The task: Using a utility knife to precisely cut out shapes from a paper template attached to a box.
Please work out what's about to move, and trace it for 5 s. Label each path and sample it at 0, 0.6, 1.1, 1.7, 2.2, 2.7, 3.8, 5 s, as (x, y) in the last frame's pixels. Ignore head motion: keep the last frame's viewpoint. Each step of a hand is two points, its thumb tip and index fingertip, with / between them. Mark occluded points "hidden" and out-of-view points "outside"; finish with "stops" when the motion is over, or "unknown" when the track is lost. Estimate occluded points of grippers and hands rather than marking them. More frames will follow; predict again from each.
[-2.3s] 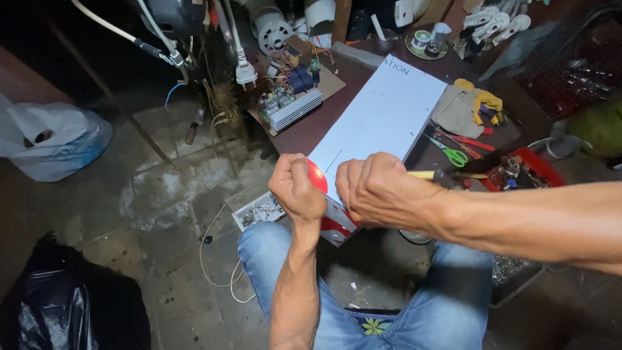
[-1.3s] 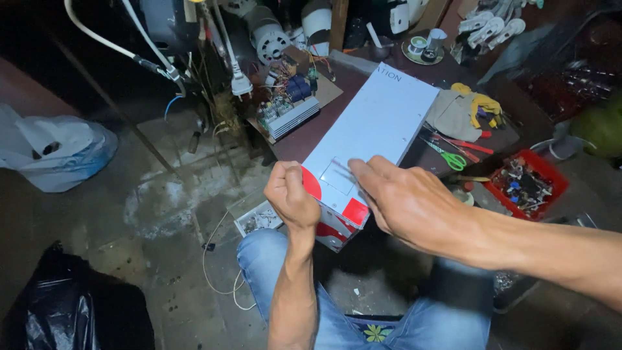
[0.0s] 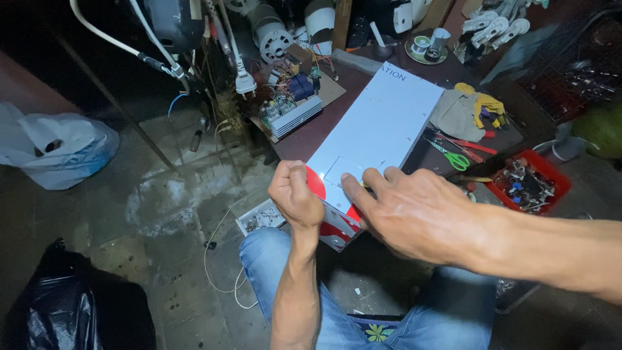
yellow utility knife: (363, 184) (394, 192) (421, 200) (428, 213) (361, 193) (350, 192) (424, 189) (360, 194)
right hand: (371, 214)/(348, 178) (346, 224)/(370, 194) (362, 212)/(377, 195) (370, 216)/(377, 195) (351, 240)/(367, 172) (357, 240)/(353, 170) (369, 206)/(381, 193) (353, 229)/(368, 173)

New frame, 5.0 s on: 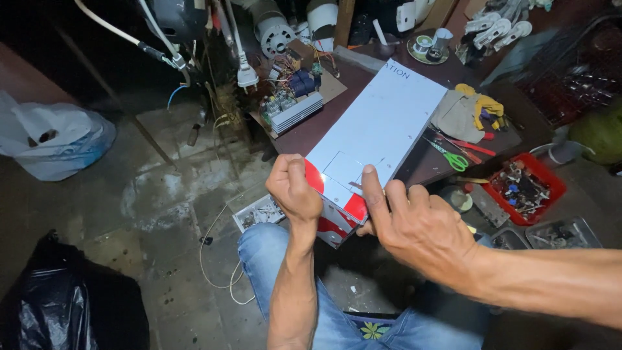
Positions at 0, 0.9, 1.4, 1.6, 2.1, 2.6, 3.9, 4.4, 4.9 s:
yellow utility knife: (362, 188) (408, 191) (406, 191) (409, 192) (427, 183) (430, 194) (365, 181) (339, 168) (336, 172)
right hand: (354, 223)/(371, 166) (362, 226)/(350, 159) (361, 226)/(350, 159) (360, 218)/(346, 161) (366, 196)/(377, 188) (371, 199)/(385, 190) (377, 210)/(371, 163) (383, 208)/(343, 149) (368, 228)/(341, 154)

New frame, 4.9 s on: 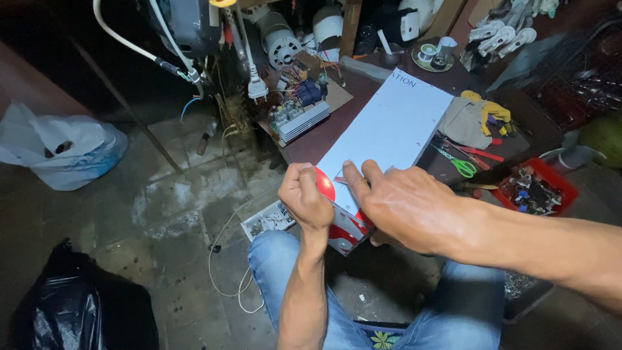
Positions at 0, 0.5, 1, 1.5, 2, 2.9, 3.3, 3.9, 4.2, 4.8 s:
yellow utility knife: (344, 182) (339, 181) (381, 185) (426, 189) (433, 195) (357, 193) (369, 187) (408, 165) (407, 150) (449, 185)
left hand: (304, 169)/(319, 176) (304, 170)/(318, 176) (307, 171)/(319, 177) (306, 172)/(319, 178) (306, 173)/(318, 180) (305, 170)/(319, 178) (303, 170)/(317, 178) (315, 167)/(324, 175) (324, 126)/(343, 142) (360, 136)/(371, 140)
right hand: (376, 236)/(349, 163) (374, 246)/(345, 163) (364, 221)/(369, 186) (364, 207)/(371, 189) (371, 207)/(382, 200) (374, 234)/(368, 188) (403, 217)/(376, 178) (416, 170)/(406, 159) (413, 158)/(404, 146) (449, 190)/(445, 171)

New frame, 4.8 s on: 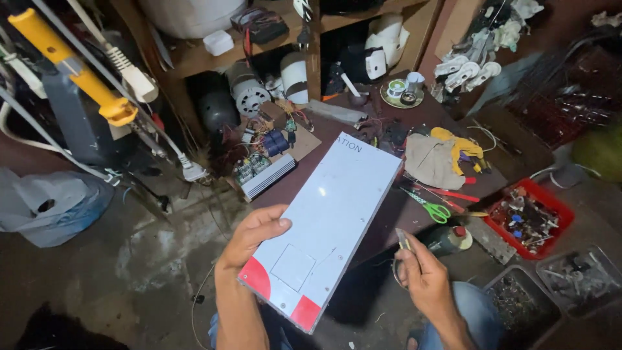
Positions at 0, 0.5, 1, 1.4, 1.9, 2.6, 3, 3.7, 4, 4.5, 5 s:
white box with red markings: (323, 230) (331, 224) (341, 232) (343, 217) (374, 206) (351, 235) (349, 238) (354, 268) (353, 277) (360, 279) (365, 293)
yellow utility knife: (406, 249) (408, 267) (398, 283) (396, 332) (407, 263) (421, 175) (456, 222) (424, 335) (419, 332) (418, 314) (419, 319)
left hand: (289, 223)/(303, 225) (247, 249)/(280, 236) (282, 292)/(295, 259) (315, 307)/(323, 274) (402, 312)/(398, 271) (438, 286)/(430, 267) (406, 280)/(399, 267) (404, 312)/(401, 313) (420, 324)/(408, 323) (437, 333)/(413, 316) (446, 337)/(411, 308)
right hand: (405, 255)/(402, 232) (406, 273)/(404, 255) (393, 265)/(389, 251) (385, 274)/(375, 285) (421, 263)/(413, 266) (406, 174)/(406, 171) (460, 228)/(443, 223) (425, 343)/(422, 319) (421, 341)/(417, 323) (422, 331)/(415, 318) (418, 331)/(416, 318)

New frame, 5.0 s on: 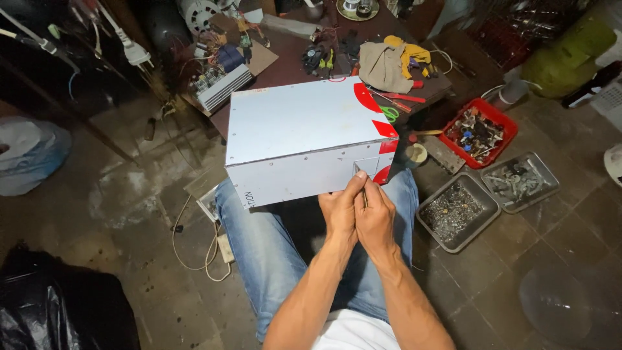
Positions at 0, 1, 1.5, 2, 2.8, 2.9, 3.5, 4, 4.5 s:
left hand: (373, 163)/(350, 158) (368, 155)/(356, 169) (369, 157)/(356, 167) (364, 159)/(362, 181) (370, 158)/(359, 176) (369, 156)/(354, 165) (367, 156)/(361, 184) stops

